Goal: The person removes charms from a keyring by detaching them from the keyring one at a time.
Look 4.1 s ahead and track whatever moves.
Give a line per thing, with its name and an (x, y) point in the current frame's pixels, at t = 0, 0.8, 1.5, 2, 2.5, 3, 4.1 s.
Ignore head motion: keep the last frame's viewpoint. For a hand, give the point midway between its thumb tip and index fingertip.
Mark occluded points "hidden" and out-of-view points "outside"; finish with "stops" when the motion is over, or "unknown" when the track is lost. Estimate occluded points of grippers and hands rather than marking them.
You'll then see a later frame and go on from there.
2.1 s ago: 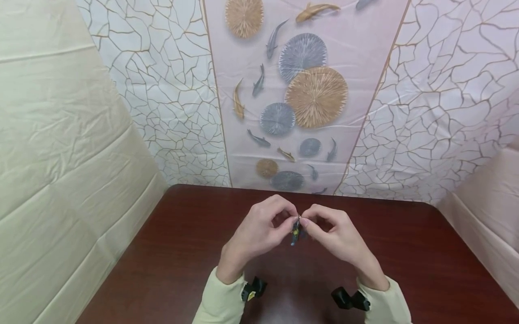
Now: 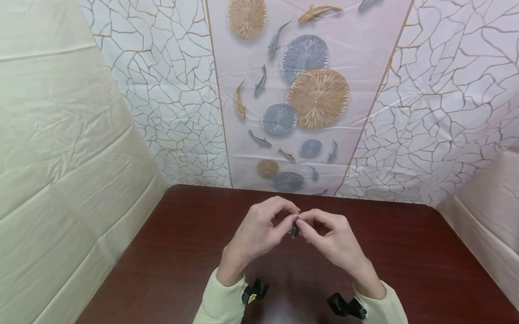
metal keyring with dangling charms: (296, 225) (299, 225) (301, 222) (301, 223) (302, 222) (306, 219) (306, 219)
small blue-gray charm: hidden hidden hidden hidden (294, 220) (287, 218) (270, 223)
left hand: (301, 215) (304, 215) (304, 213) (303, 213) (299, 210) (291, 209) (275, 214)
right hand: (303, 224) (307, 219) (307, 222) (307, 222) (310, 219) (313, 215) (312, 215)

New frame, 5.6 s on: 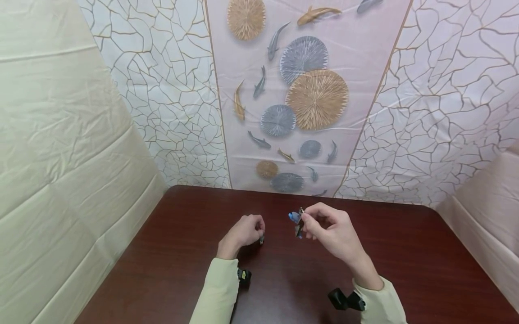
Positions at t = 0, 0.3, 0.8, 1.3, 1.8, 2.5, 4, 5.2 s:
metal keyring with dangling charms: (300, 222) (300, 223) (300, 223) (300, 223) (299, 224) (297, 224) (296, 225) (303, 240)
left hand: (268, 230) (268, 230) (269, 220) (271, 213) (276, 209) (295, 215) (299, 216) (306, 231)

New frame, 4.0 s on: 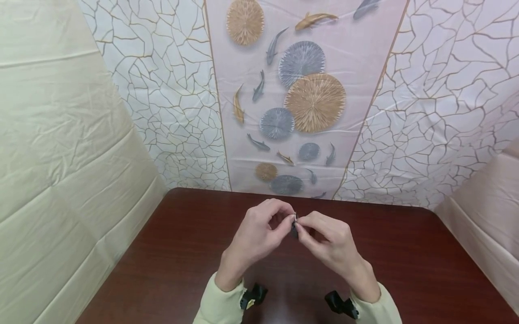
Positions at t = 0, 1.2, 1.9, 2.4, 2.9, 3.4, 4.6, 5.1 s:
metal keyring with dangling charms: (294, 226) (301, 241) (299, 242) (294, 231) stops
left hand: (297, 217) (304, 232) (300, 232) (296, 224) stops

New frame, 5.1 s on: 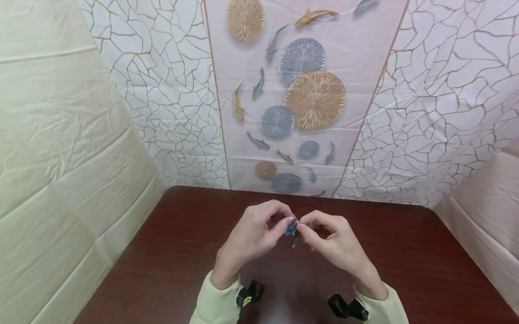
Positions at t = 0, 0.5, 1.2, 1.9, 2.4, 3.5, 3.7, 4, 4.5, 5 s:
bright blue figure charm: (289, 230) (292, 232) (290, 230) (280, 222) (274, 225) (253, 243) (251, 245) (251, 248) stops
left hand: (297, 219) (300, 219) (298, 217) (287, 215) (278, 218) (258, 236) stops

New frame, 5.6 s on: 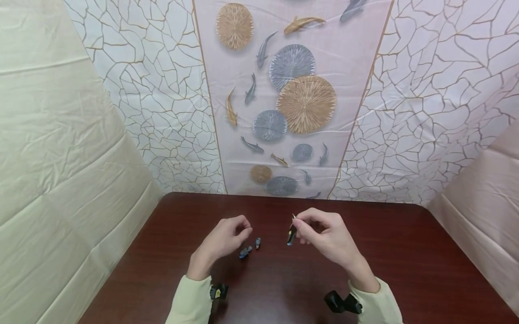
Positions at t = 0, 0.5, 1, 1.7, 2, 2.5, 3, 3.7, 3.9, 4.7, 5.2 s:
left hand: (256, 230) (264, 226) (278, 225) (294, 229) (293, 225) (286, 222) (288, 224) (286, 223) (287, 225) (291, 231) (292, 235)
right hand: (300, 225) (297, 226) (296, 226) (294, 226) (295, 224) (296, 225) (297, 233) (292, 234) (292, 235) (296, 230) (300, 230)

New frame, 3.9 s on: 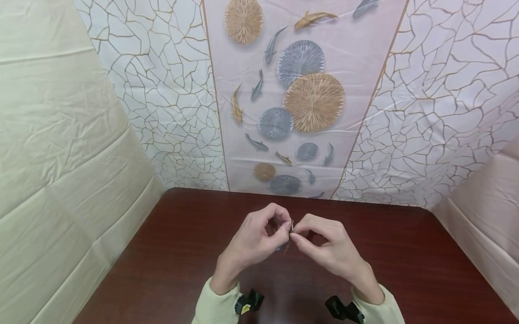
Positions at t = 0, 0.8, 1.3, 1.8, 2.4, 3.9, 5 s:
left hand: (293, 225) (297, 233) (298, 236) (297, 236) (296, 233) (293, 225) (294, 227)

